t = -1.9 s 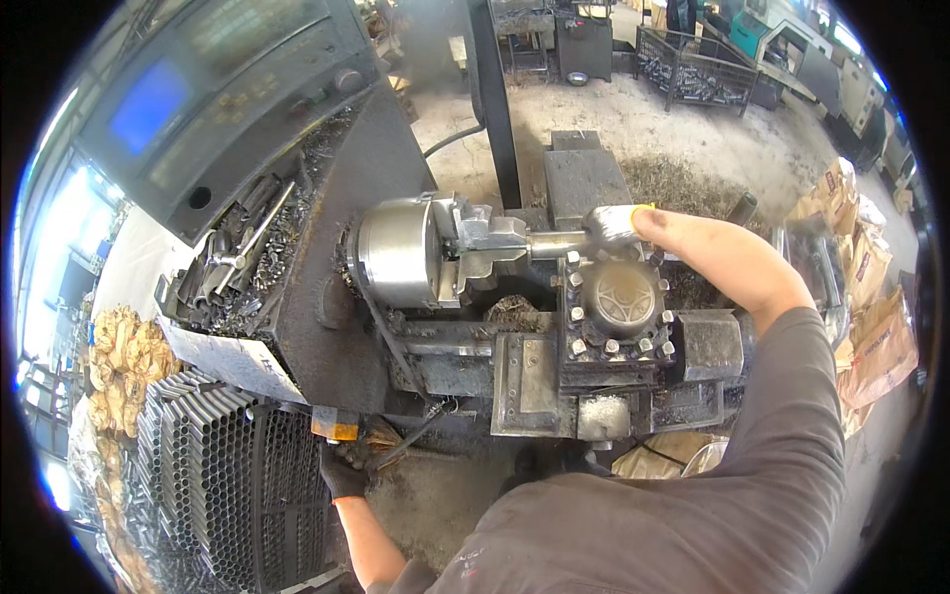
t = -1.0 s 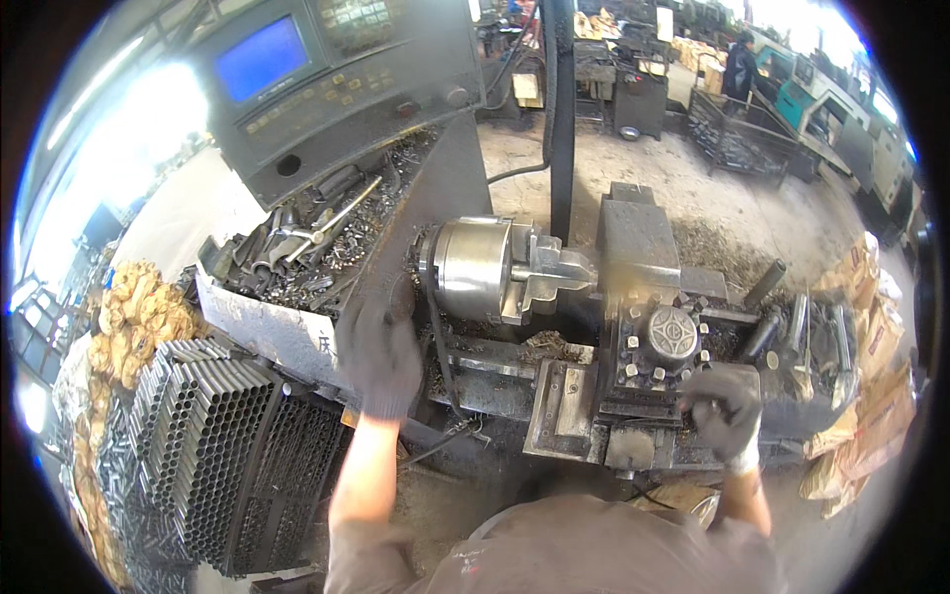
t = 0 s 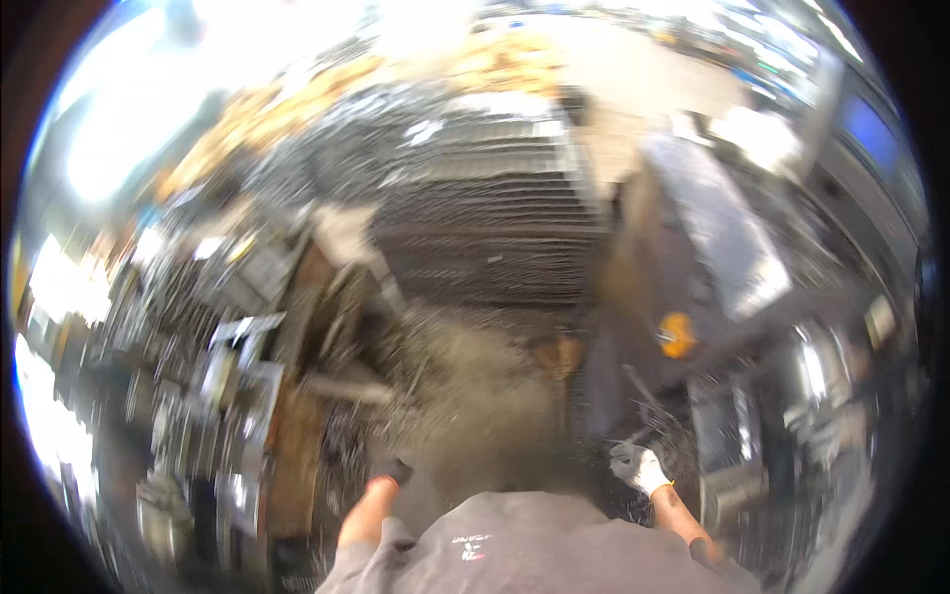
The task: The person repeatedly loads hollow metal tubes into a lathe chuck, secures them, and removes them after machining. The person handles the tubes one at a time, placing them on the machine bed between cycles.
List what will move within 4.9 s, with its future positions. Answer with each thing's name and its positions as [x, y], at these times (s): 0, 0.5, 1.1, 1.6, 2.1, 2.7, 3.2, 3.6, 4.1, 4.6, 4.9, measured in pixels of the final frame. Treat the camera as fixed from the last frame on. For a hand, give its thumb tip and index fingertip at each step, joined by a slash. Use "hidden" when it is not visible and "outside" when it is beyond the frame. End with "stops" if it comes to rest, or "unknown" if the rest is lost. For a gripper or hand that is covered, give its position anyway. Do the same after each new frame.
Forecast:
hollow steel tube: hidden hidden hidden hidden hidden hidden [471, 141] [309, 328] [200, 506] [208, 501] [199, 496]
hollow steel tube: hidden hidden hidden hidden hidden [494, 120] [500, 154] [356, 337] [222, 442] [218, 458] [217, 455]
left hand: [411, 473]/[402, 468] [404, 581]/[405, 584] outside [341, 497]/[339, 500] [376, 346]/[378, 351] [396, 350]/[394, 358] [397, 315]/[394, 324] [344, 367]/[324, 347] [236, 504]/[228, 509] [243, 496]/[239, 500] [238, 489]/[225, 494]
right hand: [614, 463]/[614, 451] [575, 417]/[573, 414] [481, 412]/[477, 411] [457, 373]/[463, 372] [465, 146]/[477, 125] [491, 121]/[495, 119] [506, 147]/[498, 149] [348, 339]/[340, 349] [226, 436]/[214, 438] [224, 453]/[207, 464] [160, 454]/[153, 444]

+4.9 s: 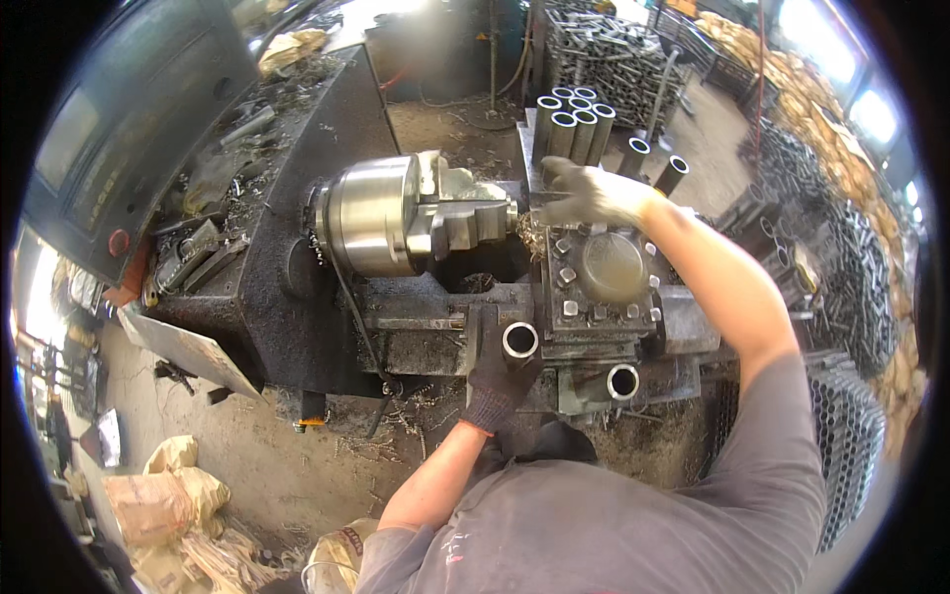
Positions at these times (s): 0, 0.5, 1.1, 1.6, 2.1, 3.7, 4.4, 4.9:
hollow steel tube: [518, 345] [519, 345] [519, 345] [519, 345] [519, 345] [542, 221] [512, 208] [512, 208]
hollow steel tube: [511, 217] [511, 217] [511, 217] [511, 217] [531, 214] hidden hidden [683, 170]
left hand: [536, 360]/[514, 328] [439, 402]/[414, 373] [447, 377]/[433, 354] [455, 327]/[445, 293] [515, 218]/[514, 196] [340, 412]/[350, 414] [293, 436]/[303, 434] [176, 208]/[144, 187]
right hand: [545, 212]/[542, 174] [532, 195]/[525, 195] [596, 100]/[595, 103] [547, 205]/[522, 181] [547, 223]/[538, 224] [576, 238]/[581, 226] [603, 228]/[601, 222] [678, 197]/[683, 187]

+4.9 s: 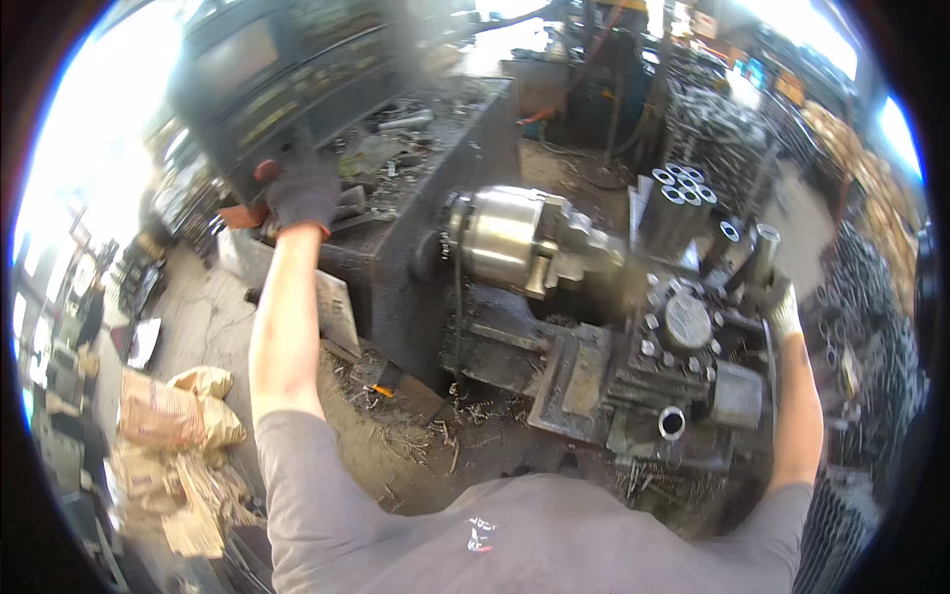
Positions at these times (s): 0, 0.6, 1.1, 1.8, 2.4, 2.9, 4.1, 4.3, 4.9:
hollow steel tube: [760, 258] [703, 467] [595, 520] outside outside stops
left hand: [326, 164]/[299, 135] [602, 485]/[606, 424] outside outside outside outside unknown
right hand: [752, 283]/[758, 275] [655, 485]/[654, 453] [589, 531]/[582, 512] outside outside unknown

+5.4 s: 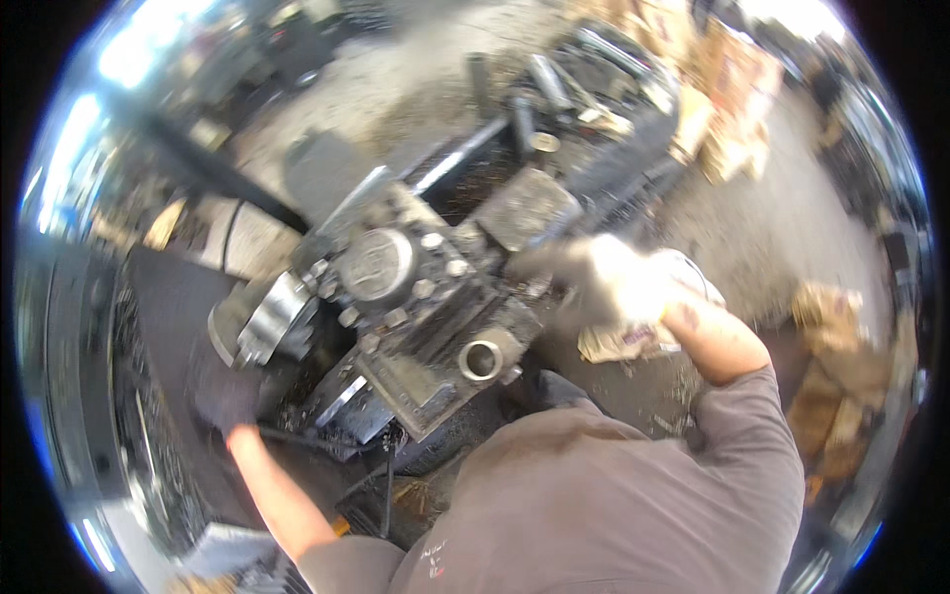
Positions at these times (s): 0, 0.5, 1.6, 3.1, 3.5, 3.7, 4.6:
hollow steel tube: [487, 356] [325, 293] [300, 284] hidden hidden hidden hidden
left hand: [244, 368]/[210, 339] [340, 415]/[327, 408] [347, 536]/[350, 529] [653, 532]/[660, 526] [620, 520]/[622, 514] [590, 537]/[588, 538] [541, 581]/[551, 573]
right hand: [560, 300]/[539, 264] [379, 239]/[329, 230] [318, 242]/[289, 222] [461, 538]/[453, 542] [455, 580]/[453, 582] [438, 592]/[436, 593] outside

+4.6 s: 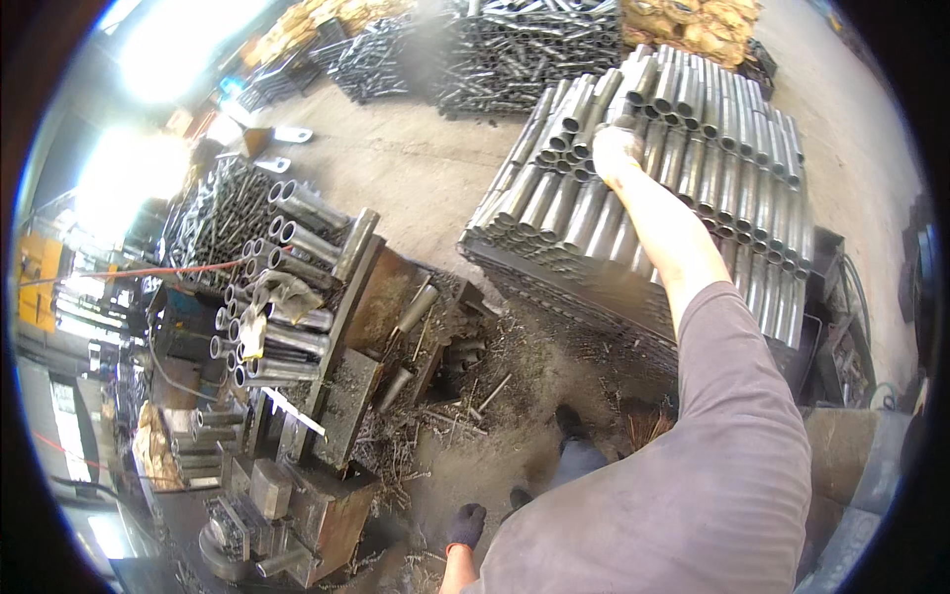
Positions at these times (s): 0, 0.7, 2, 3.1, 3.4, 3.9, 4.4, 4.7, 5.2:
hollow steel tube: hidden hidden [221, 525] [221, 525] [221, 525] [221, 525] [227, 508] [231, 498] [236, 489]
hollow steel tube: hidden [536, 347] [267, 568] [259, 574] stops
hollow steel tube: [622, 119] [580, 322] [187, 499] [194, 465] stops
left hand: [483, 509]/[476, 505] [486, 500]/[465, 486] [300, 548]/[295, 547] outside outside [252, 557]/[230, 554] [231, 510]/[221, 505] stops
right hand: [600, 140]/[604, 140] [615, 332]/[595, 328] [179, 477]/[162, 452] [217, 493]/[220, 487] [164, 500]/[159, 497] [236, 504]/[237, 497] [243, 494]/[248, 495] [250, 479]/[255, 482] [252, 478]/[253, 475]

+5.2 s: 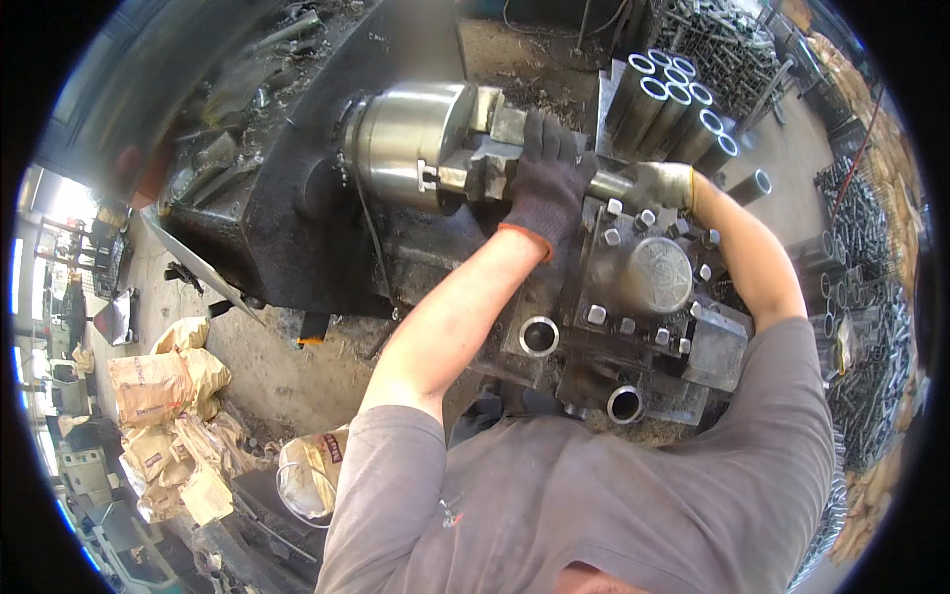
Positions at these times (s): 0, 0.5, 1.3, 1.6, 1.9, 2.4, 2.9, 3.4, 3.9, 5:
hollow steel tube: [610, 186] [600, 187] [601, 190] [614, 193] [630, 201] [649, 202] hidden hidden hidden [716, 172]
hollow steel tube: [537, 339] [537, 339] [537, 339] [537, 339] [537, 339] [537, 339] [562, 273] [591, 186] [590, 187] [574, 171]
left hand: [574, 174]/[582, 151] [572, 179]/[577, 153] [574, 186]/[581, 149] [583, 187]/[590, 154] [574, 184]/[573, 155] [512, 276]/[525, 242] [572, 273]/[572, 225] [424, 325]/[423, 317] [338, 358]/[344, 361] [246, 324]/[224, 320]
right hand: [627, 212]/[614, 200] [617, 212]/[604, 191] [620, 207]/[613, 188] [638, 213]/[633, 204] [654, 226]/[651, 205] [721, 203]/[722, 187] [601, 214]/[590, 202] [630, 215]/[638, 201] [619, 216]/[623, 198] [702, 193]/[702, 177]

